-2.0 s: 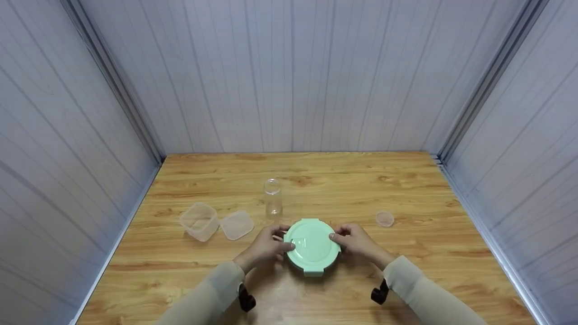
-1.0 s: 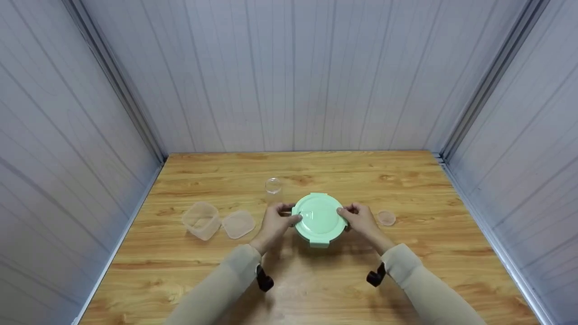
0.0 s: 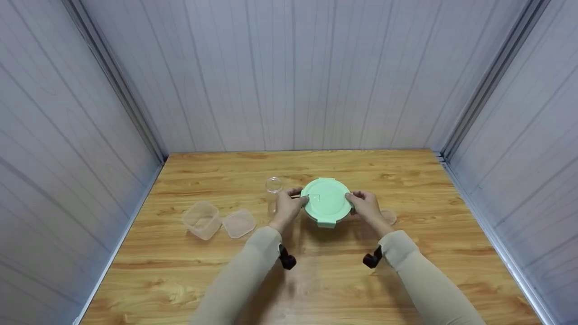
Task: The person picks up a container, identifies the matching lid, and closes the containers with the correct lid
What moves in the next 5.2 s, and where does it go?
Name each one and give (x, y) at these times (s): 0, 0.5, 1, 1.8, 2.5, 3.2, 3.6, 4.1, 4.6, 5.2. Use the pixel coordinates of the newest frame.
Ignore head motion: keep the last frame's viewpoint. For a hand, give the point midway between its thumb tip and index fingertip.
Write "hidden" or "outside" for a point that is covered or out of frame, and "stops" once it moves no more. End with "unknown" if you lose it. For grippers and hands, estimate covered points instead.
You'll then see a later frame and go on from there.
left hand: (303, 191) (303, 189) (304, 191) (304, 192) (303, 196) (301, 208) (299, 211) (292, 213) (283, 212) (272, 201)

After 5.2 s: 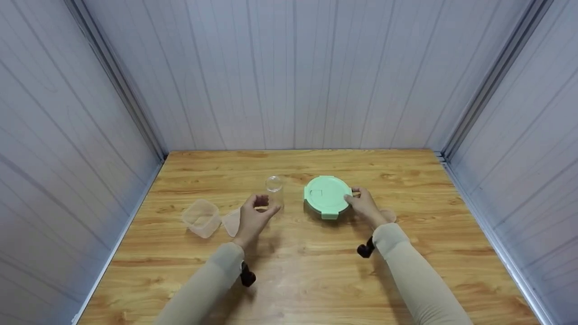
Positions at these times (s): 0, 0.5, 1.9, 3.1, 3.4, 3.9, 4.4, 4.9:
clear cylindrical jar: (275, 193) (275, 193) (275, 193) (275, 194) (275, 195) (277, 197) (280, 201) (283, 206)
left hand: (271, 200) (266, 192) (272, 189) (274, 191) (274, 191) (277, 195) (280, 199) (284, 204)

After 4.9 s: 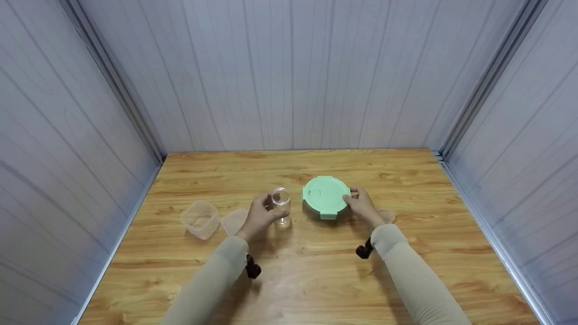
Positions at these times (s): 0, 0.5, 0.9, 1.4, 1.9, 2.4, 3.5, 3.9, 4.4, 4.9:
clear cylindrical jar: (282, 207) (286, 212) (291, 219) (297, 226) (303, 233) (307, 240) (310, 248) stops
left hand: (282, 204) (287, 210) (291, 216) (296, 221) (303, 228) (307, 236) (310, 247) stops

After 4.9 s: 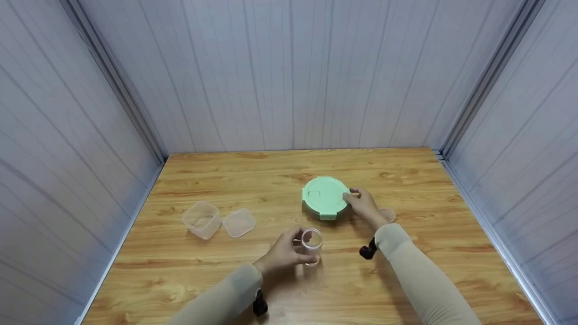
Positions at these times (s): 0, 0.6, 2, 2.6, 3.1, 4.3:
right hand: (344, 190) (351, 191) (379, 199) (383, 209) stops

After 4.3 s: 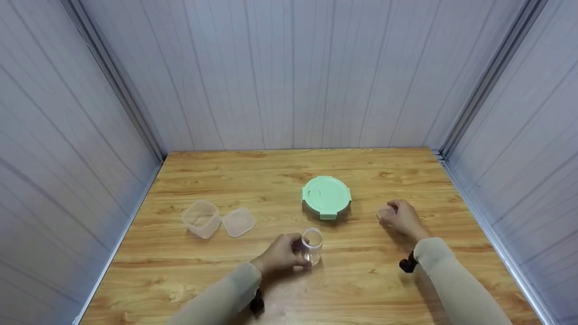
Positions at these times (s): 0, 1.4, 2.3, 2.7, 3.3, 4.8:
small round translucent lid: (386, 214) (377, 202) (366, 196) (360, 194) (352, 196) (328, 203)
left hand: (309, 255) (306, 253) (295, 229) (294, 215) (293, 203) (315, 199)
right hand: (381, 208) (372, 198) (362, 193) (355, 193) (346, 194) (321, 202)

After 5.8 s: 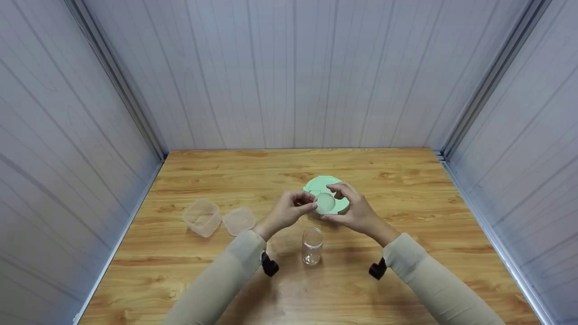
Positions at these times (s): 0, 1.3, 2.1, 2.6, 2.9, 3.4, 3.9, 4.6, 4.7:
small round translucent lid: (324, 203) (316, 210) (323, 211) (323, 215) (323, 218) (320, 224) (316, 230) stops
left hand: (315, 203) (310, 210) (307, 212) (307, 225) (305, 231) (306, 242) (309, 250) (310, 254) (310, 254)
right hand: (322, 201) (318, 205) (317, 208) (317, 215) (317, 218) (314, 225) (310, 231) stops

